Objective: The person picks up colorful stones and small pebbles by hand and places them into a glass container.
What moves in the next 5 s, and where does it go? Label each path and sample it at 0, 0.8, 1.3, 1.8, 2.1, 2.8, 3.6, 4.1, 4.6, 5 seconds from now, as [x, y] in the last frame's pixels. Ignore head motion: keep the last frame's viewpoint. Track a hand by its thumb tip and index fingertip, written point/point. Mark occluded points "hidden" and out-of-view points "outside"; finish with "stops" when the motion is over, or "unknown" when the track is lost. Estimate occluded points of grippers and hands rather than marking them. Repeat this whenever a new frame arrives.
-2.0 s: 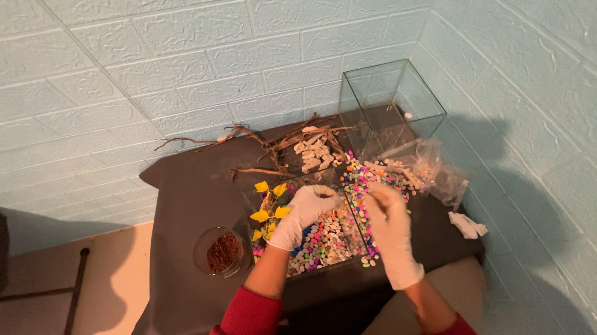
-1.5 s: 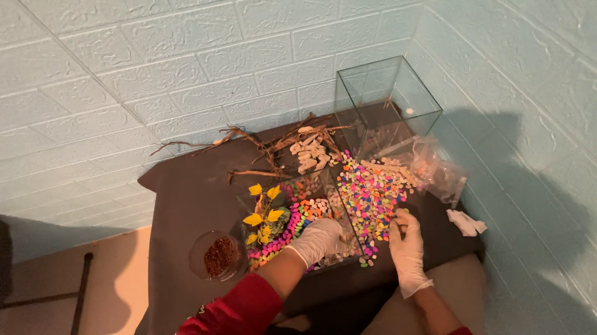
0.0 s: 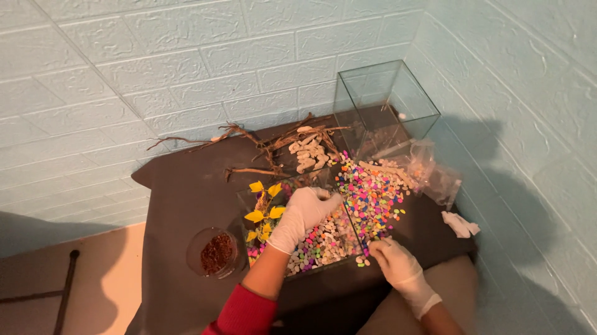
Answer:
small pebble: [371, 246] [347, 210] hidden hidden hidden hidden hidden hidden hidden hidden
small pale pebble: hidden hidden hidden hidden [369, 267] [370, 265] [386, 241] [381, 233] [353, 221] [340, 237]
left hand: [341, 199]/[327, 211] [346, 210]/[343, 207] [346, 256]/[340, 252] [344, 259]/[330, 242] [341, 260]/[329, 245] [346, 217]/[333, 223] [332, 202]/[327, 208] [342, 195]/[333, 215] [357, 224]/[351, 219] [350, 241]/[341, 236]
right hand: [374, 249]/[372, 251] [365, 218]/[365, 207] [385, 232]/[386, 221] [386, 234]/[386, 222] [385, 234]/[386, 222] [372, 269]/[372, 262] [388, 247]/[386, 241] [383, 240]/[380, 237] [354, 227]/[355, 221] [389, 233]/[391, 225]

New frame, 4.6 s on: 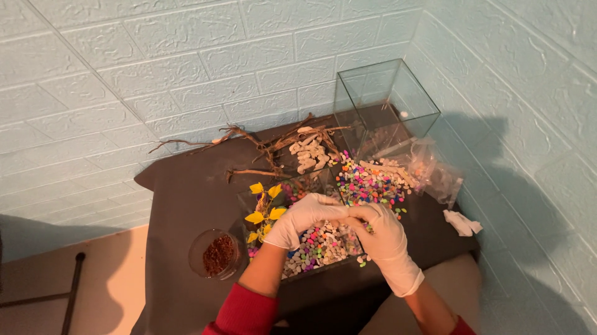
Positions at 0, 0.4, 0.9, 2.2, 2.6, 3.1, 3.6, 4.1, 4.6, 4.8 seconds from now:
small pale pebble: [347, 213] [336, 230] hidden hidden hidden hidden hidden hidden hidden hidden
small pebble: hidden hidden hidden hidden [399, 224] [388, 219] [350, 222] [337, 228] hidden hidden
left hand: [350, 215]/[345, 212] [346, 234]/[338, 230] [341, 253]/[335, 249] [338, 204]/[330, 204] [338, 200]/[327, 198] [350, 198]/[345, 214] [354, 224]/[351, 219] [342, 228]/[338, 228] [339, 252]/[331, 247] [340, 254]/[333, 250]
right hand: [348, 219]/[349, 213] [384, 225]/[386, 217] [391, 227]/[390, 221] [387, 230]/[389, 225] [401, 229]/[396, 227] [388, 227]/[388, 220] [349, 229]/[354, 221] [373, 228]/[378, 224] [387, 227]/[392, 221] [386, 228]/[392, 222]

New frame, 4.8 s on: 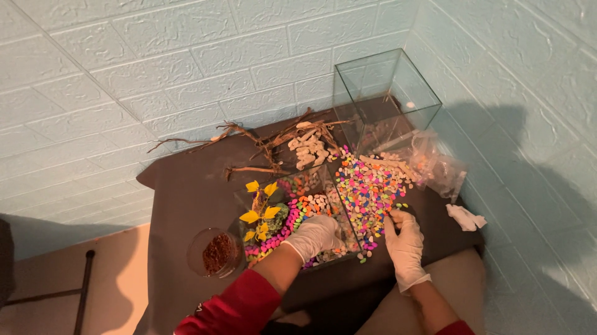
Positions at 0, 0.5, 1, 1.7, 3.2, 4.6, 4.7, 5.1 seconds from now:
small pale green pebble: hidden hidden hidden [392, 228] [349, 200] [338, 222] stops
left hand: [340, 246]/[333, 243] [343, 246]/[330, 236] [337, 216]/[326, 220] [336, 197]/[323, 206] [352, 204]/[348, 203] [345, 221]/[347, 213] [345, 220]/[345, 211] [344, 223]/[339, 215]
right hand: [387, 220]/[392, 213] [388, 220]/[393, 214] [401, 217]/[400, 213] [391, 233]/[394, 225] [346, 210]/[350, 204] [404, 211]/[402, 211] [400, 214]/[399, 212] [404, 210]/[400, 213]

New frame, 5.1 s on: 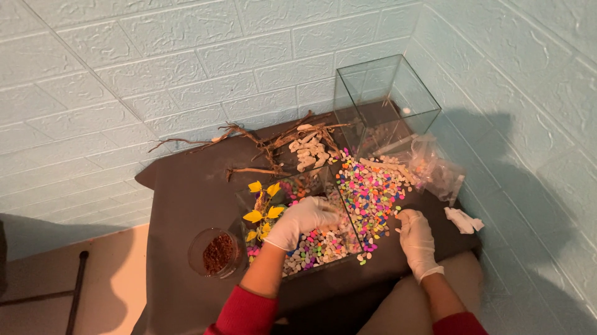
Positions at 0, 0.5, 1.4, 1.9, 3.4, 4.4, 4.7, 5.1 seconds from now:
small white pebble: hidden [401, 212] [396, 211] [363, 203] hidden hidden hidden hidden
small pebble: hidden hidden hidden hidden hidden [381, 235] [382, 236] [357, 208]
left hand: [345, 224]/[340, 216] [327, 216]/[325, 209] [367, 201]/[365, 196] [361, 209]/[364, 210] [338, 244]/[329, 237] [333, 222]/[328, 218] [336, 193]/[328, 201] [356, 211]/[358, 214]
right hand: [403, 213]/[399, 215] [401, 215]/[400, 210] [399, 214]/[399, 208] [373, 209]/[368, 201] [392, 224]/[393, 214] [383, 239]/[382, 235] [386, 236]/[386, 241] [361, 219]/[360, 213]

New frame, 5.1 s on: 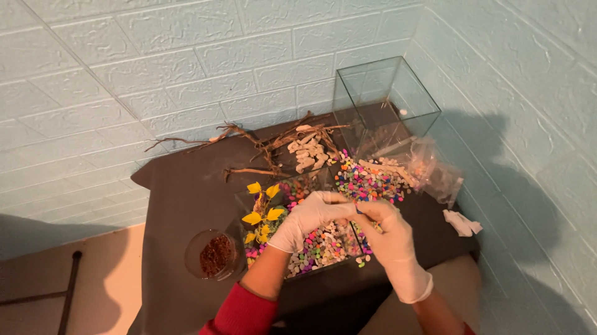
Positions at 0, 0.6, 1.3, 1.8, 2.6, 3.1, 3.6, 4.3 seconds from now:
small cream pebble: [397, 231] [397, 231] [397, 231] [397, 231] [397, 231] [396, 231] [351, 204] hidden
left hand: [355, 208]/[356, 211] [324, 234]/[317, 233] [335, 251]/[321, 241] [330, 246]/[319, 240] [328, 227]/[320, 224] [337, 213]/[321, 221] [353, 209]/[353, 208] [348, 239]/[343, 235]
right hand: [359, 216]/[359, 210] [387, 221]/[390, 207] [392, 225]/[394, 211] [392, 225]/[395, 211] [409, 221]/[406, 213] [396, 232]/[395, 233] [359, 214]/[354, 205] [390, 230]/[393, 215]

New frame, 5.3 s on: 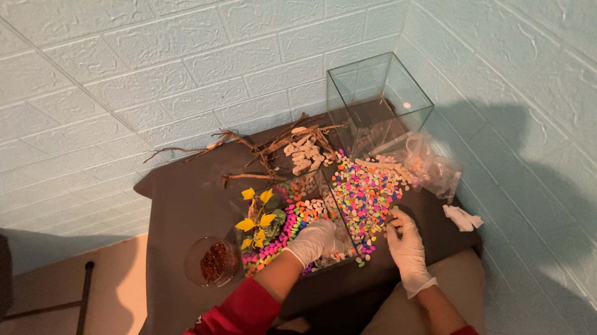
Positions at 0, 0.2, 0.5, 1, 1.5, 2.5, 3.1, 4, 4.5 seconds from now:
small pebble: hidden hidden [375, 236] [373, 230] [350, 203] hidden hidden hidden hidden
small pebble: hidden hidden hidden hidden hidden hidden [389, 221] [375, 220] [343, 207]
left hand: [346, 251]/[328, 231] [335, 226]/[325, 234] [334, 205]/[327, 207] [326, 188]/[321, 198] [351, 205]/[349, 205] [343, 248]/[329, 237] [344, 253]/[330, 245] [348, 231]/[347, 234] [346, 211]/[347, 209]
right hand: [391, 226]/[391, 212] [387, 231]/[383, 226] [379, 238]/[376, 235] [375, 232]/[375, 233] [351, 215]/[353, 209] [386, 232]/[384, 223] [395, 229]/[390, 220] [378, 227]/[374, 225] [352, 212]/[346, 207]

